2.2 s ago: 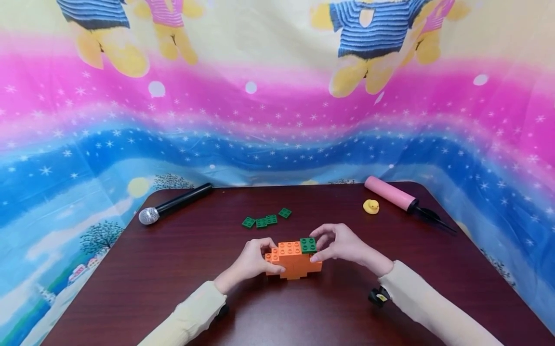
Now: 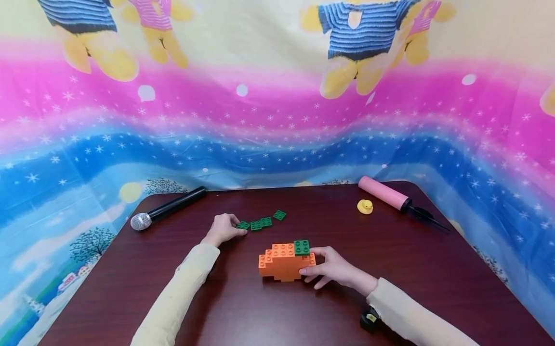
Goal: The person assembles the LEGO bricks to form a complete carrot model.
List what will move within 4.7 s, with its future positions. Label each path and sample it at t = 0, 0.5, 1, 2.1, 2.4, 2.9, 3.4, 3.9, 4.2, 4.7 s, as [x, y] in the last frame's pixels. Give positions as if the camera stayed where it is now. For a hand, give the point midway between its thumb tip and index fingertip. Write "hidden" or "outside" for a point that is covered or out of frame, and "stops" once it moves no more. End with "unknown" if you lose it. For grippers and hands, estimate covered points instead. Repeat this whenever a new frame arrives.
green square LEGO plate: [243, 226] [242, 217] [266, 236] [271, 247] stops
left hand: [238, 228] [239, 219] [263, 237] [267, 250] [268, 250] [265, 249] [247, 226] [250, 223] stops

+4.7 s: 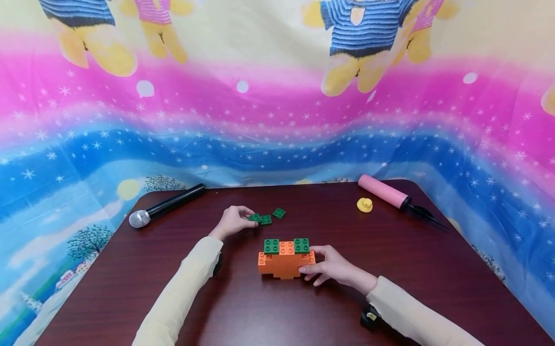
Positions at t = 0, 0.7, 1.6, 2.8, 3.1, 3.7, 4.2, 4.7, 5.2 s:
green square LEGO plate: [255, 218] [286, 231] [287, 244] stops
left hand: [252, 219] [284, 233] [285, 246] [284, 249] [284, 249] [277, 253] [277, 253] [277, 253] [265, 243]

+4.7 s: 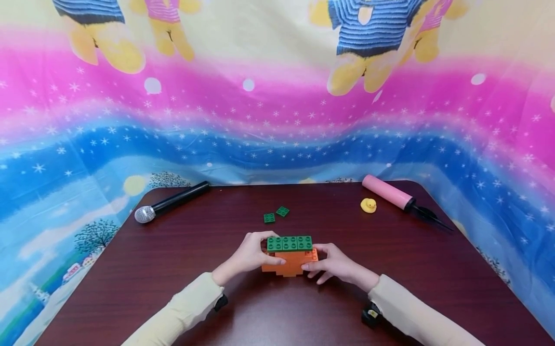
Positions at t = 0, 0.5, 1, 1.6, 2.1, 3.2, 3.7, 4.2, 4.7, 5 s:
green square LEGO plate: [269, 217] [269, 217] [269, 217] [269, 217] [269, 217] [288, 228] [295, 237] stops
left hand: [280, 251] [269, 241] [259, 214] [264, 215] [264, 219] [285, 230] [292, 241] stops

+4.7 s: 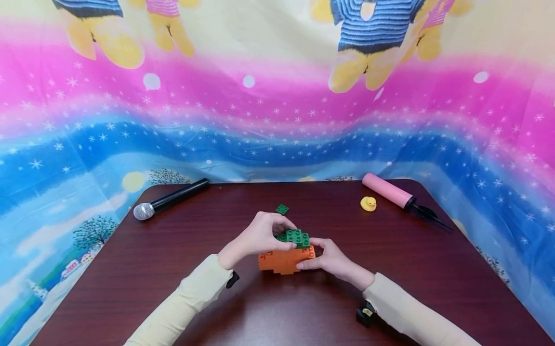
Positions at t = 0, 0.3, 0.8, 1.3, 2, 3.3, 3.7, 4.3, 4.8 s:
green square LEGO plate: [283, 209] [283, 209] [283, 209] [283, 209] [283, 209] [283, 209] [281, 208] [274, 204] [273, 219]
left hand: [292, 239] [292, 239] [292, 240] [291, 241] [291, 241] [278, 212] [276, 212] [270, 207] [269, 224]

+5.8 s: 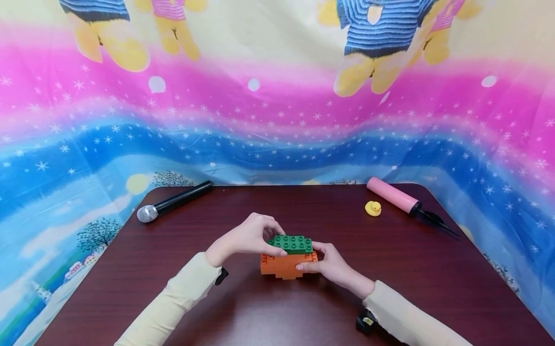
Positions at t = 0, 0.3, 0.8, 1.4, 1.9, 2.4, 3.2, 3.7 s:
orange LEGO carrot model: [289, 262] [289, 263] [289, 263] [289, 263] [289, 262] [293, 244] [295, 230] [294, 232]
green square LEGO plate: [273, 246] [273, 246] [273, 246] [273, 246] [270, 246] [278, 224] [283, 209] [281, 213]
green square LEGO plate: [297, 242] [297, 242] [297, 242] [297, 242] [297, 242] [302, 218] [301, 206] [298, 211]
green square LEGO plate: [282, 241] [282, 242] [281, 241] [281, 243] [281, 242] [287, 218] [289, 206] [287, 211]
left hand: [281, 247] [281, 246] [282, 247] [280, 247] [263, 262] [266, 241] [272, 228] [272, 230]
right hand: [291, 255] [291, 255] [291, 255] [291, 255] [297, 259] [307, 244] [310, 228] [307, 228]

